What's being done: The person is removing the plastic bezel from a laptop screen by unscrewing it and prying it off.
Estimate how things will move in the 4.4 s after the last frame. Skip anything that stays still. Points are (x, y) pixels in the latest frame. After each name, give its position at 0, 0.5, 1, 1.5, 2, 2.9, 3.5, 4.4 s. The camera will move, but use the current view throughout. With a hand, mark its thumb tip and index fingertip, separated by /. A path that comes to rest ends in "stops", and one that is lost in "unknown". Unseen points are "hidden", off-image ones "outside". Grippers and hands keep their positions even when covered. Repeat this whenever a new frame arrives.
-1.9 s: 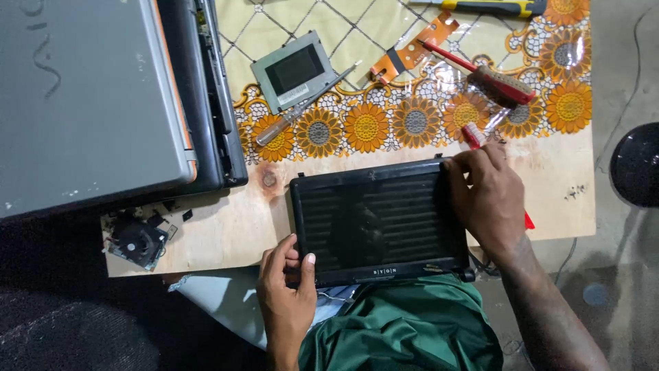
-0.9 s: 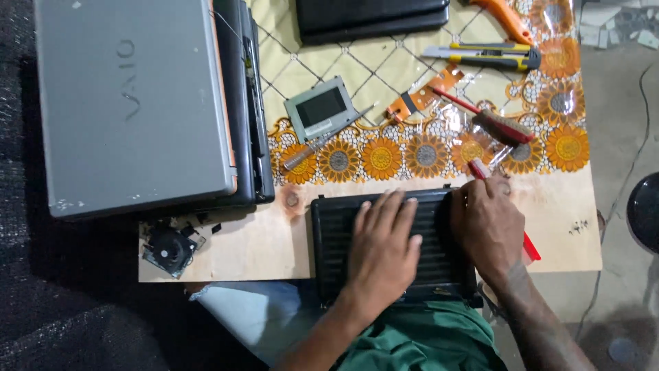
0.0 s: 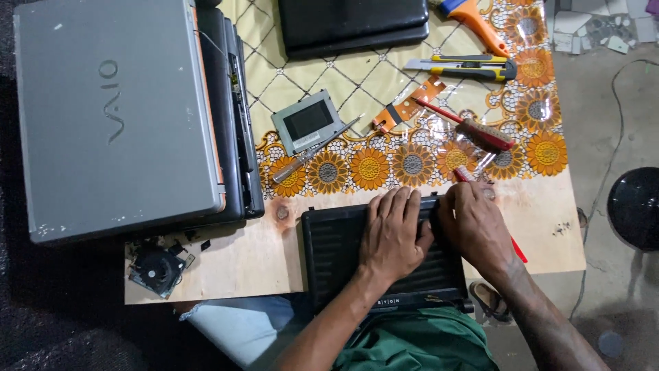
red-handled screwdriver: (465, 126) (465, 126) (530, 132) (550, 205) (527, 194) (481, 180) (487, 170) (498, 170)
left hand: (427, 226)/(419, 193) (425, 224)/(422, 189) (443, 213)/(444, 199) (442, 210)/(446, 197) (442, 214)/(447, 194) stops
right hand: (443, 203)/(453, 204) (495, 161)/(505, 127) (563, 156)/(598, 132) (598, 215)/(645, 187) (552, 199)/(592, 170) (472, 175)/(494, 145) (478, 170)/(487, 134) (473, 158)/(527, 144)

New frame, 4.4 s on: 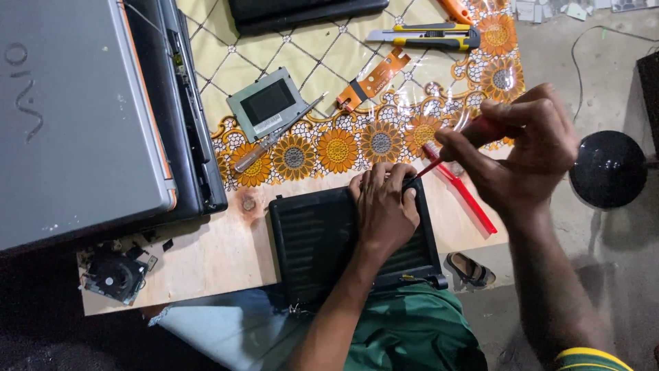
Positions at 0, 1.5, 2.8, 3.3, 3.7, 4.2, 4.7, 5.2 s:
red-handled screwdriver: (463, 141) (454, 142) (524, 195) (474, 193) (465, 198) (446, 175) (429, 181) (429, 181)
left hand: (411, 193)/(414, 176) (411, 188)/(415, 168) (413, 173)/(409, 181) (413, 174)/(410, 174) (305, 146)/(311, 146) (292, 177)/(284, 163) (291, 273)/(277, 258) (295, 285)/(278, 268)
right hand: (438, 130)/(492, 111) (478, 138)/(469, 111) (599, 233)/(553, 187) (464, 187)/(465, 167) (453, 205)/(450, 171) (431, 177)/(434, 155) (440, 180)/(441, 161) (428, 294)/(429, 270)

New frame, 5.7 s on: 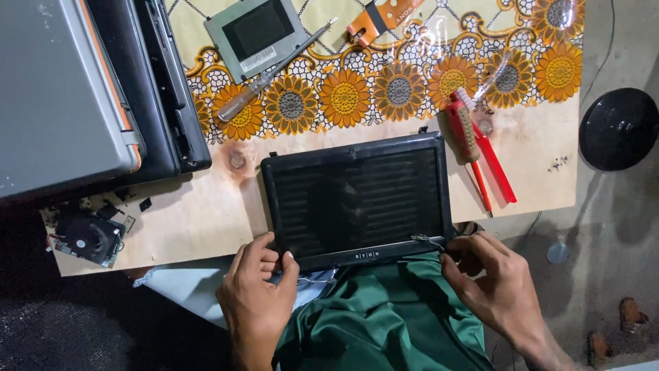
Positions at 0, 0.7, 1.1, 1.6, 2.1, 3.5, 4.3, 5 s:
black plastic screen bezel: (357, 202) (364, 203) (368, 216) (346, 223) (471, 79) (276, 35) (282, 49) (282, 49)
left hand: (287, 257)/(273, 237) (285, 253)/(271, 229) (285, 249)/(264, 223) (257, 263)/(246, 234) (258, 263)/(254, 240) (301, 275)/(296, 276) (271, 285)/(266, 277) (292, 287)/(283, 284)
right hand: (443, 263)/(446, 254) (454, 283)/(464, 225) (467, 305)/(470, 244) (468, 294)/(464, 250) (564, 228)/(549, 203) (332, 70)/(331, 71) (346, 96)/(339, 84) (447, 191)/(450, 189)

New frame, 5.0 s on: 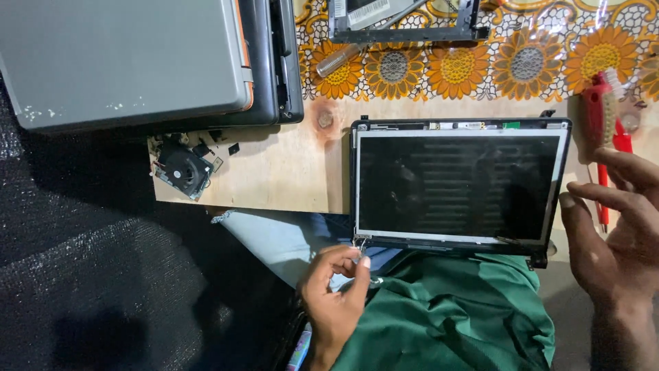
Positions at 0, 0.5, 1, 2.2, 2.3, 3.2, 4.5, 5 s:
left hand: (365, 259)/(357, 254) (384, 263)/(381, 264) (361, 259)/(349, 248) (506, 266)/(522, 262) (489, 265)/(510, 263) (495, 274)/(506, 262) (486, 270)/(499, 250) (484, 271)/(492, 255)
right hand: (569, 193)/(575, 191) (539, 199)/(543, 198) (587, 207)/(593, 200) (523, 277)/(549, 277) (522, 275)/(547, 274) (535, 271)/(553, 264) (523, 272)/(542, 269) (525, 269)/(545, 270)

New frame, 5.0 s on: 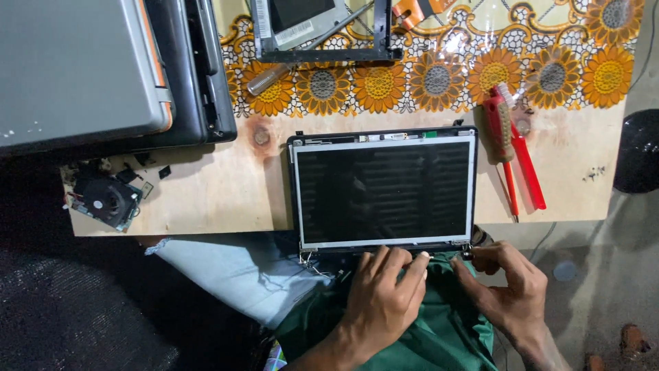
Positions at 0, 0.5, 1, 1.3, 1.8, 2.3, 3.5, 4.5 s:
red-handled screwdriver: (505, 155) (505, 155) (505, 155) (502, 151) (510, 116) (368, 123) (298, 129) (257, 132)
left hand: (421, 270)/(425, 254) (289, 204)/(280, 184) (295, 150)/(283, 131) (294, 153)/(287, 136) (285, 155)/(278, 139) (286, 158)/(278, 134) (278, 161)/(285, 139) (278, 160)/(284, 140)
right hand: (456, 263)/(473, 262) (454, 270)/(476, 256) (552, 184)/(552, 172) (512, 140)/(525, 115) (500, 137)/(512, 94) (356, 151)/(398, 91) (283, 152)/(280, 97) (221, 159)/(225, 138)

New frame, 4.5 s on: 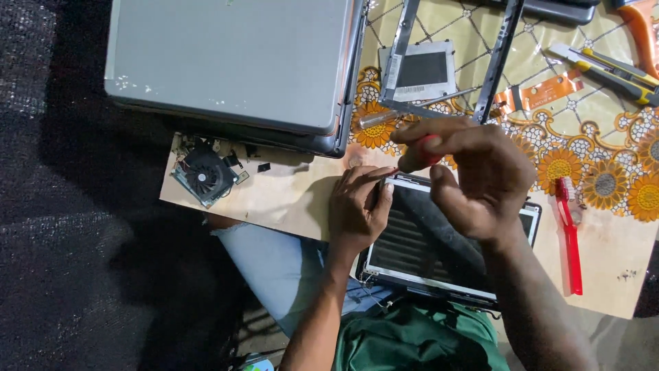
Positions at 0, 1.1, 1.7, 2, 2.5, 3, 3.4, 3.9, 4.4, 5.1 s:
red-handled screwdriver: (417, 158) (417, 172) (415, 155) (406, 154) (416, 159) (423, 156) (420, 160) (419, 162) (427, 163) (427, 167)
right hand: (433, 169)/(432, 156) (392, 180)/(399, 180) (394, 176)/(393, 166) (390, 177)/(389, 167) (392, 180)/(392, 170) (396, 177)/(393, 166) (399, 179)/(396, 170) (402, 179)/(397, 172) (397, 179)/(400, 170) (398, 183)/(400, 176)

